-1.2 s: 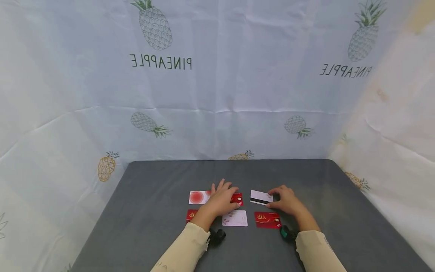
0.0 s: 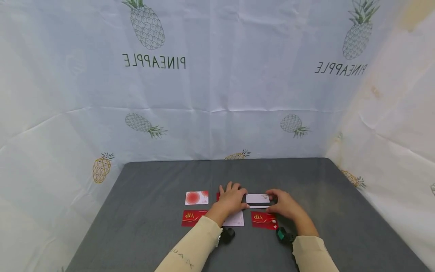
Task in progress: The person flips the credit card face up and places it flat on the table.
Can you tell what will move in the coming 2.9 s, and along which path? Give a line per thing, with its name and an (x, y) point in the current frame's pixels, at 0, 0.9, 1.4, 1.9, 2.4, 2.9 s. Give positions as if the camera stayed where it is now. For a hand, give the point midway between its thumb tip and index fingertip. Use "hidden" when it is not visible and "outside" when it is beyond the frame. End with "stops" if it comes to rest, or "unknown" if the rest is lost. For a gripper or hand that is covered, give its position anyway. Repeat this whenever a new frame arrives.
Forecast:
pale pink credit card with black stripe: (258, 200) (254, 200) (253, 198) (250, 197) (249, 198) (256, 196)
right hand: (266, 204) (255, 202) (249, 201) (248, 199) (253, 201) (261, 199)

